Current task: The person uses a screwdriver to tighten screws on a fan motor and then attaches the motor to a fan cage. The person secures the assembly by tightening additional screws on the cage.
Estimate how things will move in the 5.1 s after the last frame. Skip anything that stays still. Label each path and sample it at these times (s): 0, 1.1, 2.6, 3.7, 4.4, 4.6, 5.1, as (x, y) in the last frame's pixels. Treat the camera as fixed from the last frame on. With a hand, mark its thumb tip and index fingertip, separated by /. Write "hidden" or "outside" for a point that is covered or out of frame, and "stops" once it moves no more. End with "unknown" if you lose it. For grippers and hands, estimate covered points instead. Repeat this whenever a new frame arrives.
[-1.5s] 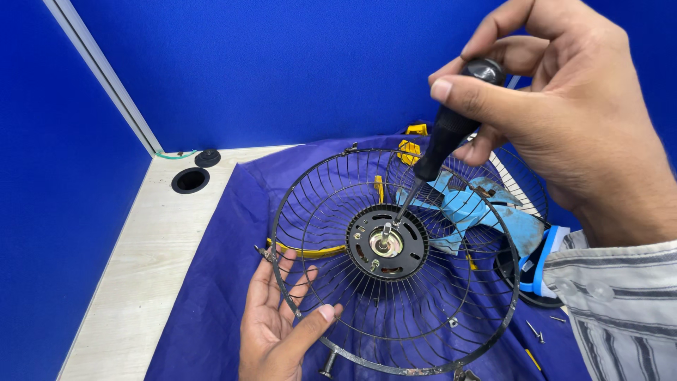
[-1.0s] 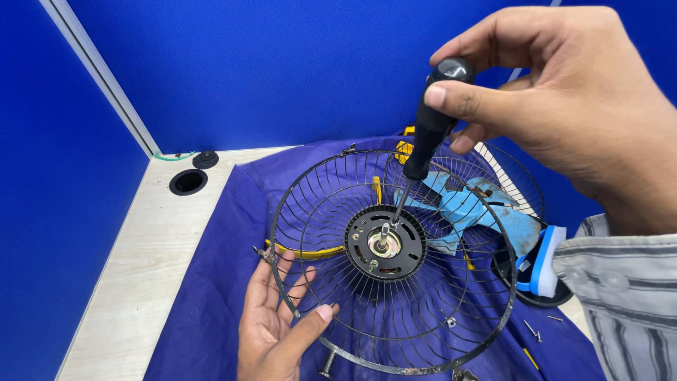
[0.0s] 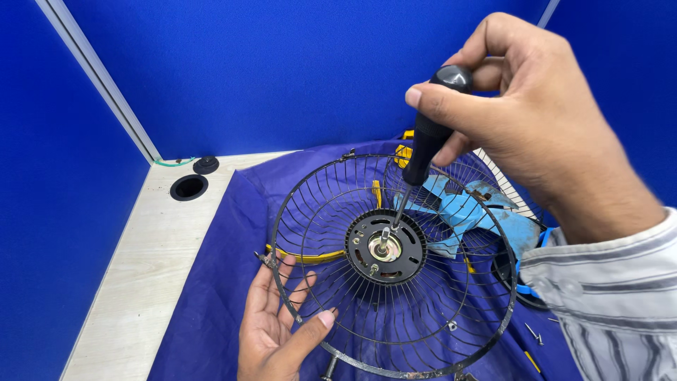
black-handled screwdriver: (424, 148) (442, 146) (447, 150) (454, 147) (440, 150) (447, 149) (443, 144)
right hand: (419, 89)/(445, 73) (436, 99)/(440, 90) (487, 76)/(439, 101) (507, 81)/(469, 73) (435, 85)/(450, 87) (450, 83)/(451, 98) (471, 81)/(440, 84)

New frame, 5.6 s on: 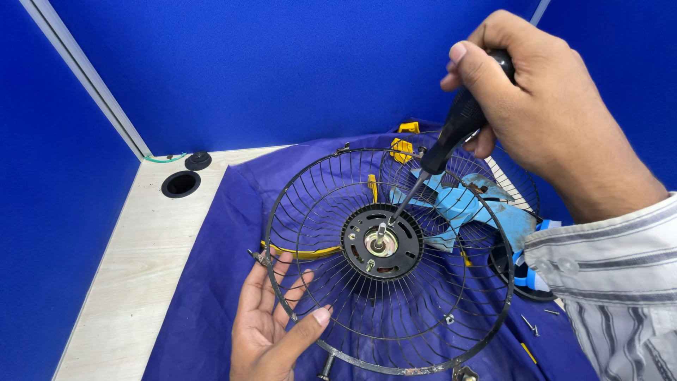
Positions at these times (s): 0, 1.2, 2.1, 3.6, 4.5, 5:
black-handled screwdriver: (449, 138) (435, 141) (434, 138) (451, 152) (450, 139) (431, 138)
right hand: (455, 46)/(456, 72) (493, 90)/(431, 73) (454, 69)/(433, 56) (495, 99)/(468, 98) (494, 77)/(459, 50) (421, 90)/(430, 105)

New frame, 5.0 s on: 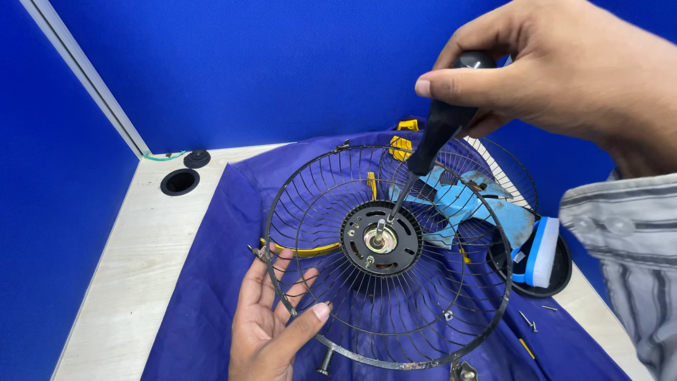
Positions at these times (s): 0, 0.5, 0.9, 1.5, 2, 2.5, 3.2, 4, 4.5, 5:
right hand: (427, 86)/(435, 102) (444, 76)/(427, 92) (433, 84)/(435, 94) (451, 73)/(495, 108) (482, 88)/(444, 57) (473, 81)/(449, 76) (468, 92)/(445, 82) (417, 85)/(426, 86) (472, 103)/(417, 97) (446, 89)/(430, 82)

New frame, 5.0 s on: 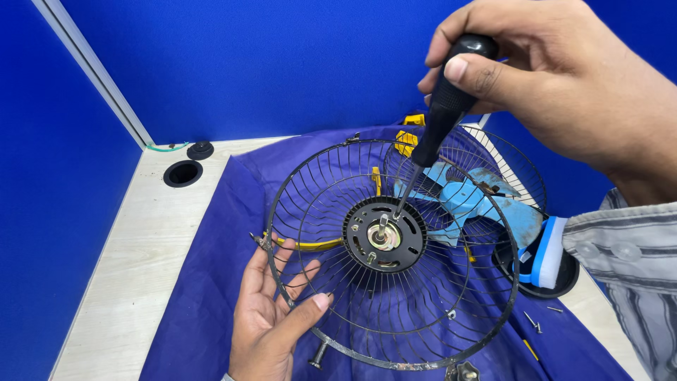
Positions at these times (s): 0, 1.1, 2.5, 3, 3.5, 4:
black-handled screwdriver: (437, 127) (454, 131) (445, 127) (449, 127) (455, 163) (552, 158)
left hand: (320, 301)/(276, 233) (319, 301)/(273, 233) (323, 303)/(274, 234) (322, 303)/(276, 238) (320, 300)/(275, 234) (302, 276)/(277, 219)
right hand: (455, 74)/(438, 67) (455, 80)/(479, 89) (470, 91)/(447, 68) (447, 93)/(444, 82) (462, 142)/(494, 124) (648, 150)/(610, 183)

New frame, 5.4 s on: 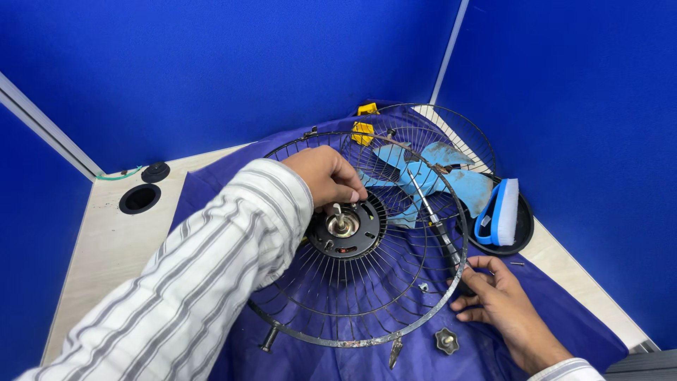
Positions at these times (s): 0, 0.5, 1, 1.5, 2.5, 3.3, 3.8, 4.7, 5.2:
black-handled screwdriver: (440, 231) (430, 234) (431, 234) (429, 236) (567, 97) (449, 125) (428, 129) stops
left hand: (360, 200)/(366, 195) (355, 210)/(356, 205) (360, 209)/(368, 199) (362, 211)/(371, 200) (359, 205)/(365, 197) (341, 218)/(359, 196) (345, 219)/(361, 199) stops
right hand: (463, 266)/(464, 268) (440, 274)/(449, 274) (439, 275)/(455, 269) (437, 276)/(455, 274) (672, 113)/(617, 88) (490, 93)/(477, 79) (454, 108)/(443, 95) (459, 108)/(444, 93) (451, 114)/(440, 102)

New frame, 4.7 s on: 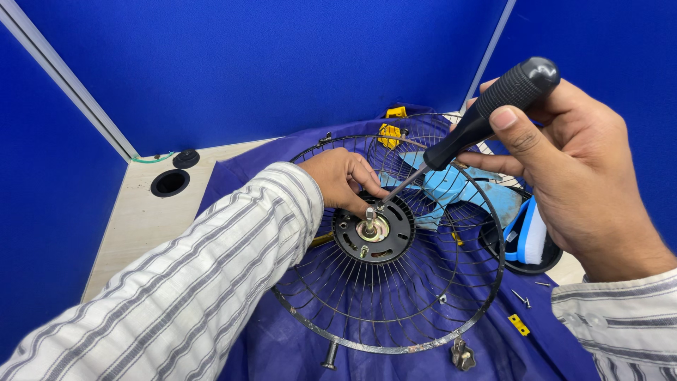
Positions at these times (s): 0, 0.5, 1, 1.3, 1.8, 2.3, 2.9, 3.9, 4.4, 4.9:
black-handled screwdriver: (468, 131) (462, 133) (458, 132) (449, 126) (415, 116) (408, 113) (418, 122) (404, 116) (406, 117) (415, 120)
wire fan cage with black motor: (373, 229) (373, 227) (373, 227) (372, 227) (376, 222) (372, 226) (371, 226) (370, 204) (376, 220) (375, 228)
small silver screw: (381, 206) (380, 206) (379, 206) (380, 204) (381, 200) (379, 204) (380, 204) (379, 184) (386, 196) (388, 204)
left hand: (369, 220)/(385, 201) (368, 219)/(385, 201) (368, 218)/(383, 201) (367, 218)/(383, 199) (366, 216)/(378, 198) (371, 214)/(380, 199) (376, 195)/(390, 171) (392, 163)/(401, 161) (399, 168)/(412, 166) (368, 211)/(391, 187)
right hand: (501, 109)/(485, 94) (492, 115)/(479, 103) (484, 117)/(473, 101) (449, 111)/(471, 51) (411, 114)/(421, 56) (398, 100)/(413, 40) (389, 92)/(425, 45) (422, 87)/(401, 56) (389, 86)/(391, 42) (398, 91)/(406, 53)

